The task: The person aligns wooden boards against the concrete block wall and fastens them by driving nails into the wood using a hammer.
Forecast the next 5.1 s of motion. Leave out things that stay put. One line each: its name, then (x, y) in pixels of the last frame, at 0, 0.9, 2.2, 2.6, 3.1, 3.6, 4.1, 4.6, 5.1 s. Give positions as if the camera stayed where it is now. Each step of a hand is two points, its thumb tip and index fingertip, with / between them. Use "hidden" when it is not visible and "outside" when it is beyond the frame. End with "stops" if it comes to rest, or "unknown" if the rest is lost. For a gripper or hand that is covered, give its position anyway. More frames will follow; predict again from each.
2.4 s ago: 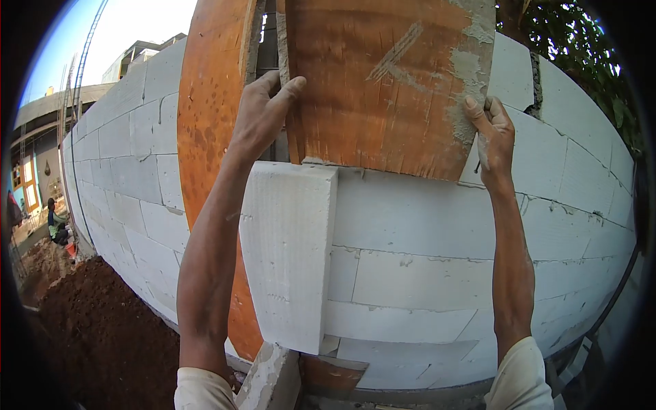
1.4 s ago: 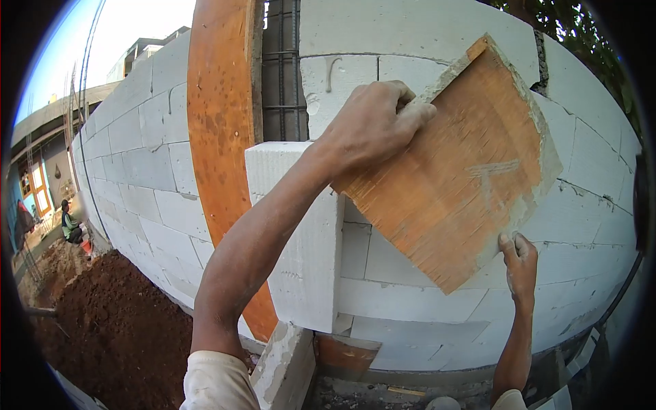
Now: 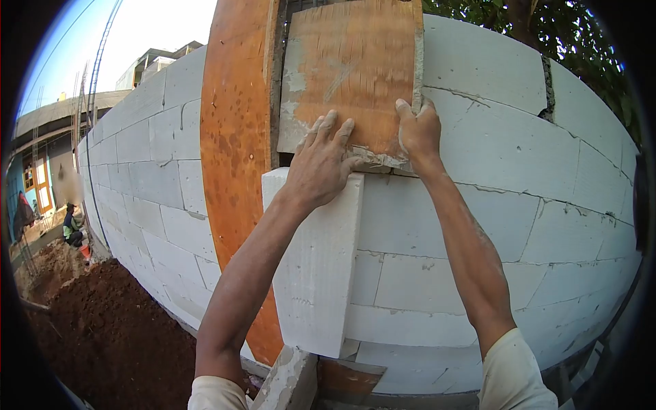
cement-stained plywood panel: (352, 82) (365, 85) (589, 291) (538, 298) (514, 333) (513, 241) (442, 103) (371, 62) (358, 70)
left hand: (358, 159)/(347, 119) (340, 159)/(323, 129) (461, 310)/(470, 290) (372, 252)/(369, 235) (289, 134)/(265, 114) (282, 105)/(260, 88) (274, 93)/(269, 99) stops
right hand: (402, 100)/(413, 102) (424, 115)/(432, 111) (557, 309)/(535, 294) (541, 343)/(537, 330) (528, 374)/(526, 378) (546, 306)/(553, 303) (506, 111)/(512, 96) (426, 50)/(436, 47) (404, 71)/(430, 59)

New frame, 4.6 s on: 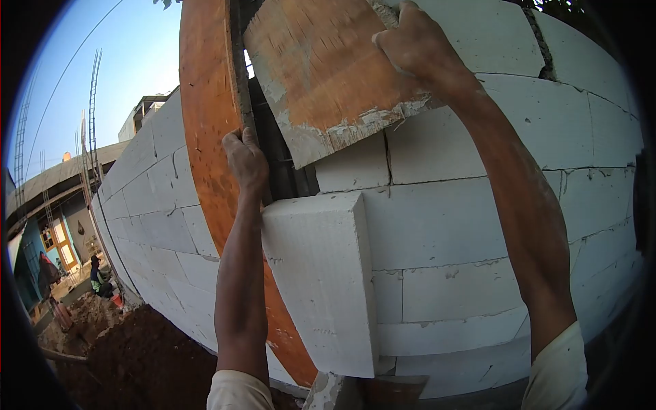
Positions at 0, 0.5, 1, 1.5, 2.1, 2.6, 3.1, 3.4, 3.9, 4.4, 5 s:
cement-stained plywood panel: (333, 67) (319, 79) (314, 85) (325, 103) (327, 119) (322, 136) (321, 121) (317, 104) (317, 89) (325, 104) (328, 95)
left hand: (247, 128)/(242, 133) (247, 127)/(242, 132) (247, 127)/(241, 133) (264, 137)/(247, 138) (266, 142)/(255, 145) (265, 151)/(259, 150) (263, 154)/(252, 146) (263, 151)/(253, 148) (262, 147)/(247, 143) (265, 147)/(239, 128) (290, 24)/(274, 15)
right hand: (390, 34)/(402, 27) (369, 66)/(397, 43) (359, 88)/(392, 67) (375, 93)/(405, 75) (371, 101)/(393, 69) (369, 118)/(385, 73) (363, 136)/(387, 104) (363, 118)/(388, 77) (373, 103)/(393, 70) (394, 116)/(401, 82) (385, 102)/(400, 71)

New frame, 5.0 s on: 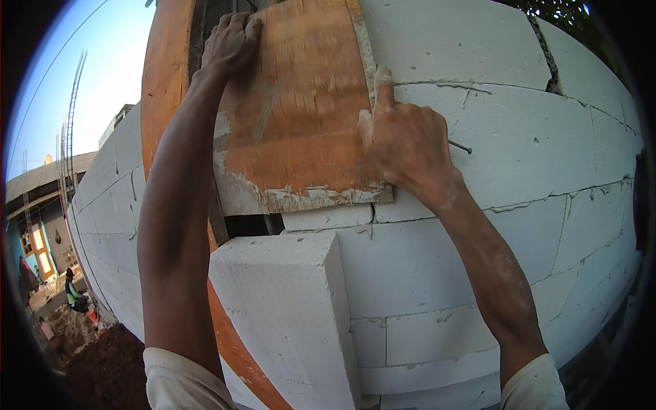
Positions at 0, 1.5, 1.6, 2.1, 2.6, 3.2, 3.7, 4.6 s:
cement-stained plywood panel: (297, 108) (305, 141) (305, 141) (305, 141) (305, 141) (305, 141) (305, 141) (295, 108)
claw hammer with wooden handle: hidden hidden hidden outside outside outside (476, 380) (450, 218)
left hand: (258, 20)/(242, 11) outside outside outside unknown
right hand: (370, 116)/(390, 75) (473, 408)/outside outside outside outside outside (468, 403)/(469, 390) (456, 260)/(478, 214)

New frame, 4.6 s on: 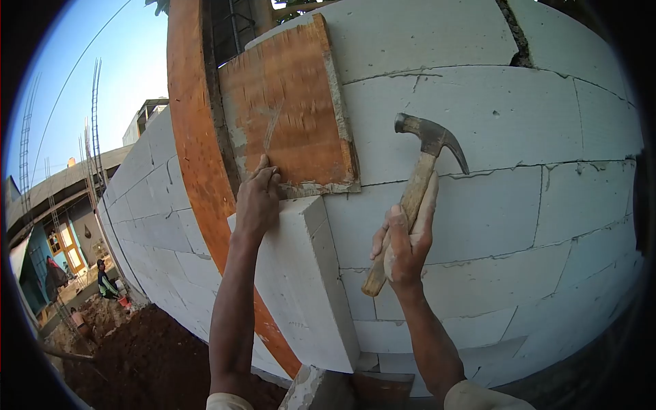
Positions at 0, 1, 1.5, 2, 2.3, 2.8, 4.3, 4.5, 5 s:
claw hammer with wooden handle: (418, 184) (410, 155) (375, 161) (377, 164) (369, 169) (423, 200) (455, 206) (440, 175) (381, 130)
steel nail: hidden (277, 172) (273, 173) (272, 175) (271, 175) (244, 158) (280, 136) stops
left hand: (274, 176)/(274, 168) (277, 177)/(277, 176) (274, 177)/(272, 179) (272, 178)/(271, 181) (273, 178)/(270, 182) (252, 164)/(257, 162) (288, 146)/(296, 143) (288, 147)/(294, 142) (287, 150)/(293, 150)
right hand: (392, 211)/(422, 177) (392, 168)/(418, 135) (365, 170)/(389, 135) (366, 173)/(397, 138) (358, 180)/(383, 141) (397, 227)/(418, 181) (435, 254)/(450, 195) (424, 225)/(427, 164) (374, 173)/(359, 123)

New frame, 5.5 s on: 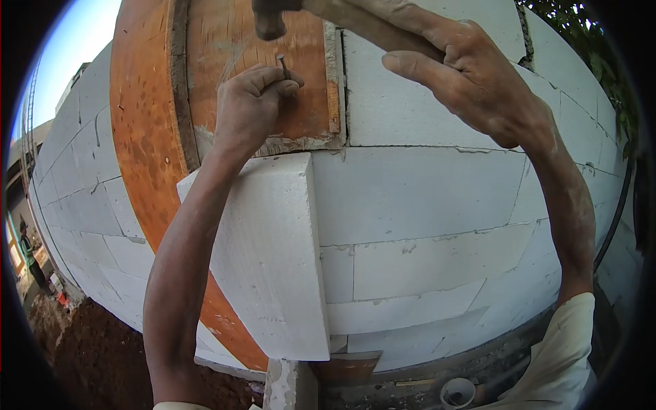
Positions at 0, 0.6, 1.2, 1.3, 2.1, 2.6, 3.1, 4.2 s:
claw hammer with wooden handle: (364, 23) (501, 92) (489, 63) (406, 59) (494, 69) (458, 106) (382, 74) hidden
steel nail: (284, 68) (289, 65) (289, 65) (290, 70) (290, 70) (291, 76) (292, 91) (283, 100)
left hand: (288, 84)/(294, 81) (291, 84)/(294, 80) (293, 84)/(293, 81) (293, 83)/(294, 80) (294, 83)/(294, 88) (295, 88)/(292, 86) (292, 96)/(288, 95) outside
right hand: (397, 53)/outside (405, 10)/outside unknown

